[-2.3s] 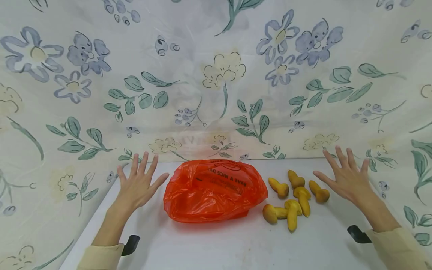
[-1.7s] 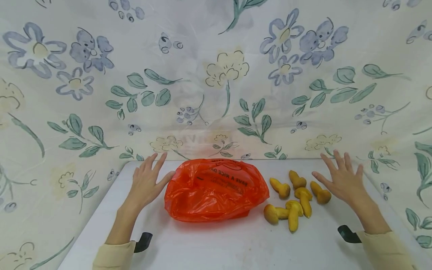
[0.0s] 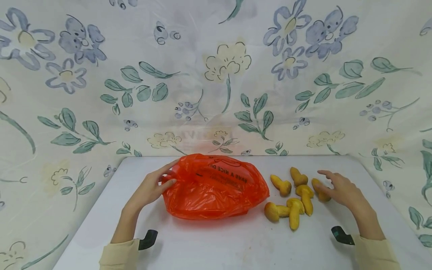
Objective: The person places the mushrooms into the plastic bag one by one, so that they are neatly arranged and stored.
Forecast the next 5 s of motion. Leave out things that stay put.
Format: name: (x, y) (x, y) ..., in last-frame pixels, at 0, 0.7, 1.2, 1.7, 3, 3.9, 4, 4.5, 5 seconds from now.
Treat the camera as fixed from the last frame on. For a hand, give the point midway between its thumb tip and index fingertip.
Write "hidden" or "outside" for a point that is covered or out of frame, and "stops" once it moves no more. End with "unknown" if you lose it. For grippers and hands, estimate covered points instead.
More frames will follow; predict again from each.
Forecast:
yellow mushroom: (321, 191) (321, 190) (321, 189) (320, 189) (322, 187) (321, 179) (320, 177) (312, 168) (301, 161)
right hand: (303, 180) (304, 189) (304, 191) (304, 190) (305, 188) (303, 182) (301, 179) (294, 171) (284, 166)

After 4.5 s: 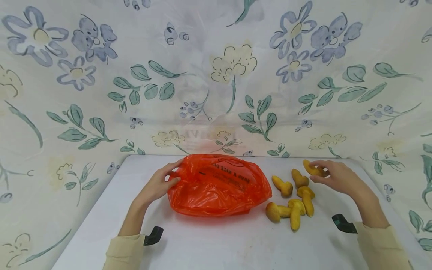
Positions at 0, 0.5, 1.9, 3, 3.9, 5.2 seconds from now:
yellow mushroom: (314, 170) (303, 162) (266, 153) (243, 156) (228, 169) (214, 174)
right hand: (296, 172) (286, 167) (251, 157) (230, 162) (215, 174) (203, 177)

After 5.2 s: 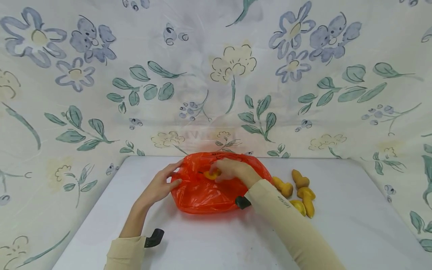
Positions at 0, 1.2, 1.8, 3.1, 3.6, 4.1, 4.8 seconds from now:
right hand: (202, 178) (204, 178) (207, 174) (236, 170) (251, 170) (267, 175) (282, 176)

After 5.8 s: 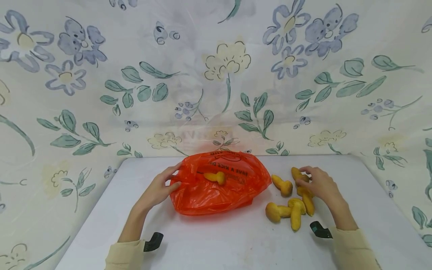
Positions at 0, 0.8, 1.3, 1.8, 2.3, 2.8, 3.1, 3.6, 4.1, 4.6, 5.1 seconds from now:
yellow mushroom: (307, 200) (307, 200) (307, 200) (307, 199) (313, 199) (314, 200) (314, 199) (316, 197) (319, 190) (316, 185) (313, 181)
right hand: (285, 176) (287, 176) (293, 181) (294, 190) (296, 192) (296, 194) (296, 195) (299, 191) (302, 185) (300, 180) (297, 177)

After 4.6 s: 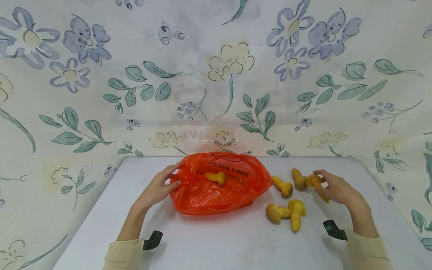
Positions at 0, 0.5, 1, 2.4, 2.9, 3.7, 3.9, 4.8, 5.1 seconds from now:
yellow mushroom: (317, 187) (314, 182) (310, 181) (292, 184) (285, 184) (276, 169) (270, 163) (247, 163) (239, 168)
right hand: (301, 182) (298, 178) (293, 177) (276, 182) (270, 182) (260, 168) (255, 163) (231, 164) (225, 168)

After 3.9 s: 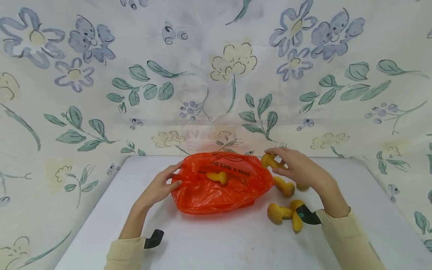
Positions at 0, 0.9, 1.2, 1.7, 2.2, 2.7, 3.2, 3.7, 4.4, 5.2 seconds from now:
yellow mushroom: (272, 163) (249, 163) (241, 168) (235, 172) (234, 174) stops
right hand: (257, 163) (233, 164) (227, 167) (221, 171) (221, 172) stops

